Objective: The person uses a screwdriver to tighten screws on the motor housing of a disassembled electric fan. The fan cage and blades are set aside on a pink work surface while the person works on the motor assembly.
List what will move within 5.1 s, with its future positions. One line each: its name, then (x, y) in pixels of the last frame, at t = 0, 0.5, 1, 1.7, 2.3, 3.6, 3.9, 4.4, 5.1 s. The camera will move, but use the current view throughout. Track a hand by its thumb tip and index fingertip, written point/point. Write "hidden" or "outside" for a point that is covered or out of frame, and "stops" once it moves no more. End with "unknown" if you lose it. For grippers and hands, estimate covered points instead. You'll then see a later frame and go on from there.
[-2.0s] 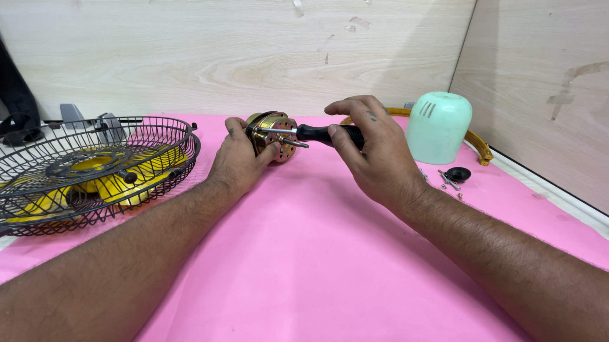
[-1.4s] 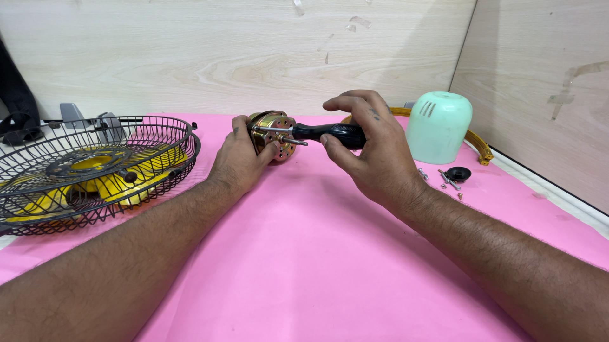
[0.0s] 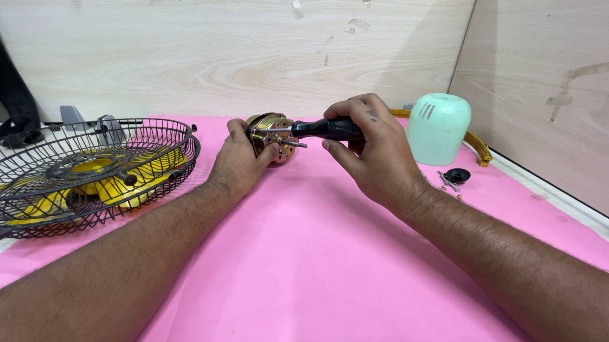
right hand: (328, 144)/(330, 121) (327, 142)/(325, 114) (336, 130)/(349, 136) (319, 149)/(327, 115) (327, 141)/(335, 119) (338, 123)/(349, 100) (335, 132)/(335, 105) (339, 130)/(351, 99) (349, 112)/(347, 115)

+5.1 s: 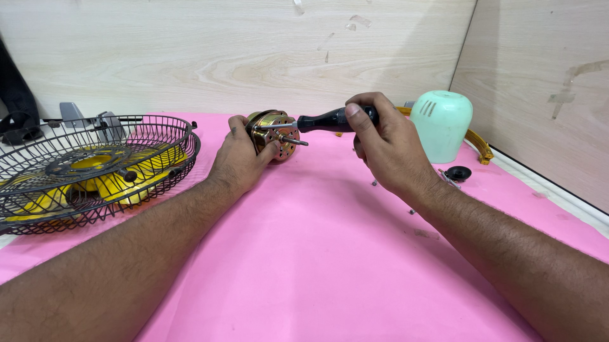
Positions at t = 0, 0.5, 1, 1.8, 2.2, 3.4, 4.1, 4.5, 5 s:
right hand: (351, 109)/(349, 112) (349, 130)/(352, 107) (342, 125)/(356, 104) (352, 110)/(350, 112) (351, 125)/(362, 107) (355, 125)/(363, 112) (344, 125)/(339, 121) (345, 143)/(344, 98) (352, 114)/(350, 107)

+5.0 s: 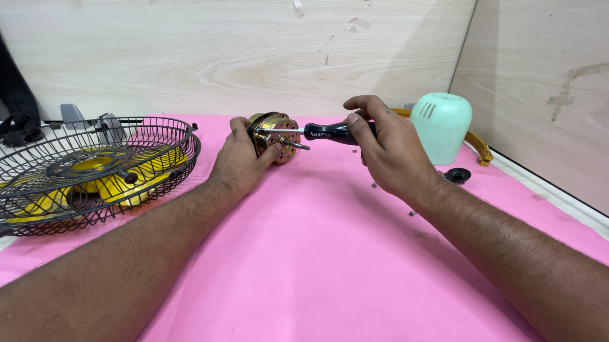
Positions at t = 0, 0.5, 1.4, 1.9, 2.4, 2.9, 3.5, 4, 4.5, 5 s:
black-handled screwdriver: (323, 132) (324, 133) (317, 128) (317, 129) (323, 128) (319, 131) (316, 131) (311, 130) (312, 149) (315, 139)
left hand: (276, 149)/(245, 125) (277, 149)/(245, 127) (274, 146)/(250, 114) (277, 144)/(253, 109) (277, 145)/(261, 113) (275, 143)/(268, 117) (276, 147)/(265, 119) stops
right hand: (352, 116)/(350, 109) (356, 117)/(354, 113) (333, 141)/(339, 113) (340, 125)/(340, 110) (345, 127)/(357, 119) (333, 140)/(343, 118) (336, 143)/(356, 122) (330, 148)/(335, 116) (319, 152)/(331, 148) (326, 156)/(333, 119)

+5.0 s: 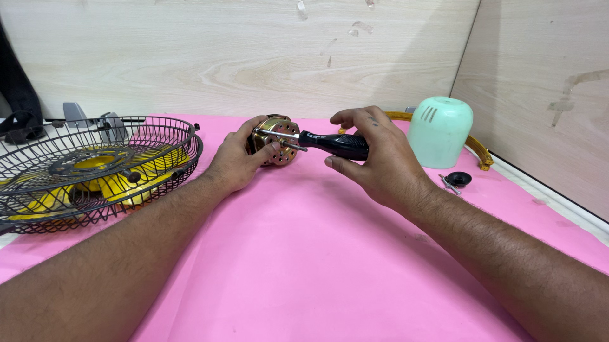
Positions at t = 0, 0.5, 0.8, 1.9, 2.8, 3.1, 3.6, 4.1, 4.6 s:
right hand: (327, 158)/(334, 122) (326, 148)/(346, 133) (335, 134)/(346, 142) (339, 142)/(349, 147) (327, 152)/(341, 125) (333, 156)/(353, 128) (335, 138)/(351, 118) (340, 135)/(348, 135) (331, 161)/(346, 140)

